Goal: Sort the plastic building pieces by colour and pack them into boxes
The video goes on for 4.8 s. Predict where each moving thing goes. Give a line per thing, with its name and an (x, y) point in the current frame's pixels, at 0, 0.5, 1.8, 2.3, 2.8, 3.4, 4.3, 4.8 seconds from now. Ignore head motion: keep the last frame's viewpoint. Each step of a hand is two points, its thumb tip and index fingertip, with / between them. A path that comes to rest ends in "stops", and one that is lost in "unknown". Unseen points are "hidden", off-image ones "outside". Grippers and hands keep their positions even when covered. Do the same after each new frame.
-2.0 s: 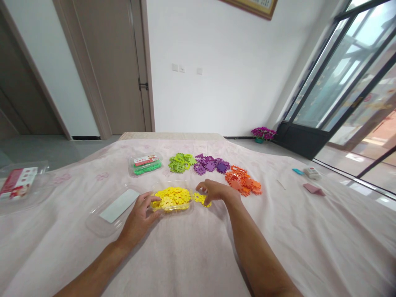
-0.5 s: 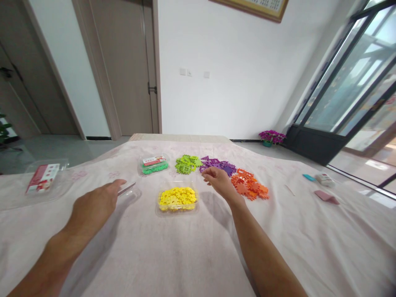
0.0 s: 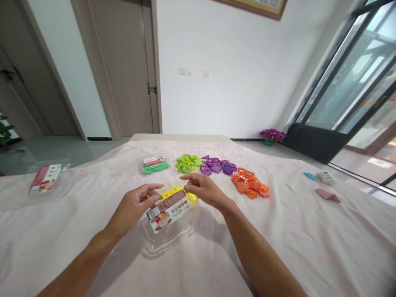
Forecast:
clear lid with maroon label: (169, 214) (180, 192) stops
left hand: (163, 195)/(162, 186) (155, 191)/(155, 191) (162, 198)/(158, 201) (161, 198)/(158, 202) (162, 198)/(158, 203) (163, 199)/(159, 202) (164, 197)/(157, 201) (162, 195)/(158, 198)
right hand: (185, 187)/(180, 181) (198, 182)/(195, 182) (196, 181)/(194, 186) (195, 181)/(198, 186) stops

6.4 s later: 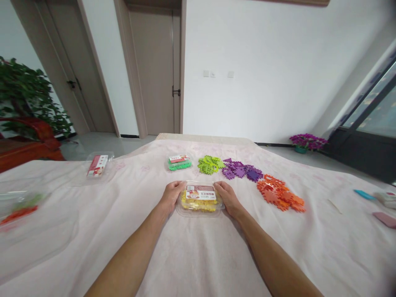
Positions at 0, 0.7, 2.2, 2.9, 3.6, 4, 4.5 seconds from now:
clear tray of yellow pieces: (200, 202) (199, 203) (198, 201) (198, 194) (197, 194) (197, 198) (195, 199)
clear lid with maroon label: (200, 193) (201, 194) (198, 192) (198, 185) (207, 180) (217, 179) (209, 183)
left hand: (188, 183)/(187, 186) (183, 188)/(186, 188) (181, 189)/(181, 184) (214, 213)/(209, 209) (189, 174)/(190, 173) (188, 178)/(186, 175) (183, 178)/(182, 178)

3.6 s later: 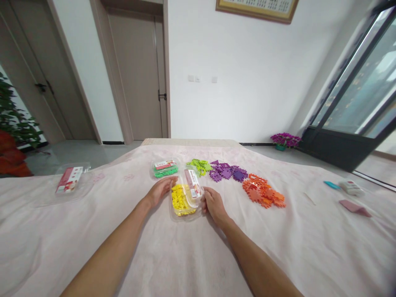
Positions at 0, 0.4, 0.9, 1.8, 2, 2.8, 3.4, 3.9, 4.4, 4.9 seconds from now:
clear tray of yellow pieces: (184, 200) (184, 204) (181, 205) (181, 204) (181, 204) (181, 204) (181, 205) (181, 205) (182, 203) (178, 206)
clear lid with maroon label: (194, 185) (203, 183) (195, 187) (181, 194) (181, 195) (182, 195) (182, 196) (182, 195) (184, 193) (193, 186)
left hand: (174, 180)/(176, 179) (173, 184)/(172, 181) (168, 185)/(168, 185) (167, 184)/(164, 189) (168, 185)/(164, 187) (169, 187)/(165, 191) (169, 187)/(166, 190) (172, 186)/(168, 190) (162, 183)/(167, 185) (168, 193)/(167, 183)

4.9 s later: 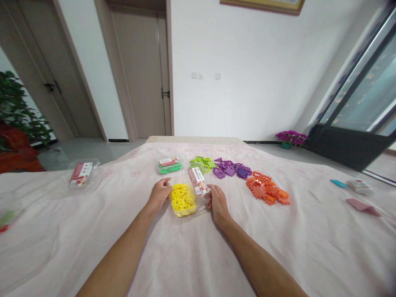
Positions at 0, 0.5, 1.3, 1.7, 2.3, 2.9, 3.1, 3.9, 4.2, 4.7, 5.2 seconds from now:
clear tray of yellow pieces: (183, 200) (161, 200) (118, 200) (118, 200) (118, 200) (123, 203) (129, 205) (155, 216) stops
clear lid with maroon label: (198, 181) (192, 186) (174, 194) (205, 187) stops
clear lid with red label: (81, 173) (81, 173) (89, 158) (162, 155) (194, 182) (209, 171) (186, 194) (160, 206) (155, 214) (156, 206) (157, 205)
empty clear plastic tray: (83, 180) (83, 180) (89, 165) (163, 164) (187, 190) (172, 186) stops
right hand: (211, 187)/(208, 187) (208, 186)/(205, 189) (188, 198)/(188, 194) (204, 193)/(204, 185) (211, 183)/(211, 179) (218, 182)/(219, 184) (202, 192)/(201, 192) (180, 211)/(181, 195) (179, 209)/(176, 196) (180, 204)/(179, 196) (178, 198)/(176, 204)

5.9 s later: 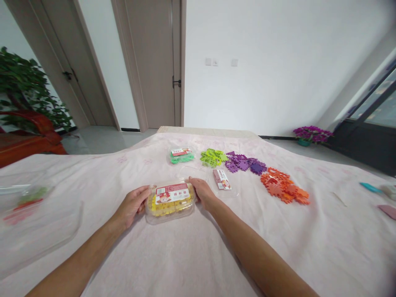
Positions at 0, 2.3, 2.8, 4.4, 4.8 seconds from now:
clear tray of yellow pieces: (170, 203) (173, 202) (166, 195) (157, 160) (157, 160)
clear lid with red label: (172, 194) (174, 194) (166, 187) (157, 153) (157, 153)
empty clear plastic tray: (188, 174) (188, 174) (188, 174) (194, 178) (190, 184)
left hand: (153, 189)/(155, 190) (164, 206)/(165, 180) (154, 205)/(164, 179) (175, 174)/(175, 166) (168, 179)/(167, 171)
right hand: (188, 178)/(188, 186) (194, 178)/(191, 185) (195, 178)/(191, 184) (214, 175)/(220, 169) (210, 188)/(217, 174)

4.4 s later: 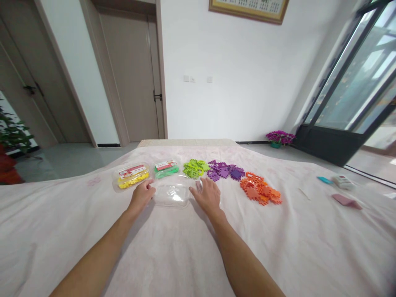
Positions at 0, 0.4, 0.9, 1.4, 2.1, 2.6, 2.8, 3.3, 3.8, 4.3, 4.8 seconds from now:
clear lid with maroon label: (199, 185) (199, 185) (197, 190) (195, 190) (200, 192) (203, 193) (203, 193) (203, 193) (203, 193) (198, 192) (181, 198)
empty clear plastic tray: (171, 194) (167, 202) (165, 205) (168, 204) (171, 201) (171, 190) (167, 194) (165, 198) (169, 226) (168, 212) (167, 208)
left hand: (154, 191)/(155, 182) (146, 198)/(145, 189) (145, 198)/(143, 192) unknown
right hand: (195, 187)/(201, 179) (192, 201)/(199, 185) (199, 192)/(198, 184) (197, 199)/(197, 193) (189, 190)/(186, 191) (180, 192)/(183, 195) (177, 195)/(179, 199) (174, 197)/(175, 201) (181, 192)/(183, 202) (197, 209)/(200, 192) (184, 217)/(179, 191)

